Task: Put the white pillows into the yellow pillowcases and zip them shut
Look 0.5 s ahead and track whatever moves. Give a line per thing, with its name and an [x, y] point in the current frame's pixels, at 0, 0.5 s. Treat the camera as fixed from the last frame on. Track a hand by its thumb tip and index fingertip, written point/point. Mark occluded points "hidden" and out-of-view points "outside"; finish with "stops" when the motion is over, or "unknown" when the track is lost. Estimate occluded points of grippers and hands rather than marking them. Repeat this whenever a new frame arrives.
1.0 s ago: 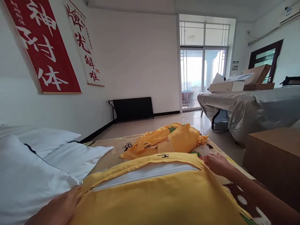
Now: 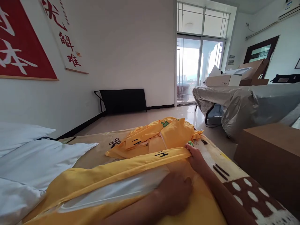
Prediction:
yellow pillowcase: [136, 200] [140, 189]
white pillow: [122, 189] [116, 201]
left hand: [189, 194]/[188, 192] [188, 171]/[189, 163]
right hand: [190, 160]/[185, 157] [194, 157]/[185, 149]

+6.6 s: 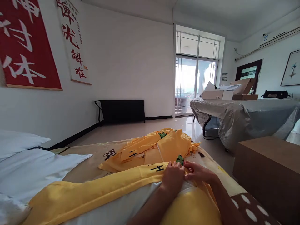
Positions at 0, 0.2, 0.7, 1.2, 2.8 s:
yellow pillowcase: [131, 187] [132, 185] [124, 189] [115, 208] outside
white pillow: [127, 206] [129, 203] [119, 210] outside outside
left hand: [182, 170]/[183, 170] [183, 173]/[186, 172] [178, 183]/[180, 174] outside/[168, 219] unknown
right hand: [185, 176]/[185, 173] [189, 156]/[188, 164] [183, 161]/[184, 166] [192, 133]/[194, 142] [173, 119]/[173, 120]

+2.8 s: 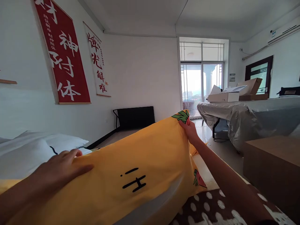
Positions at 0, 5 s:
right hand: [179, 120]/[179, 120] [183, 166]/[182, 164]

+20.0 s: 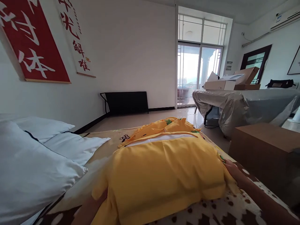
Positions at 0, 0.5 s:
right hand: [220, 162]/[217, 163] [232, 169]/[231, 172]

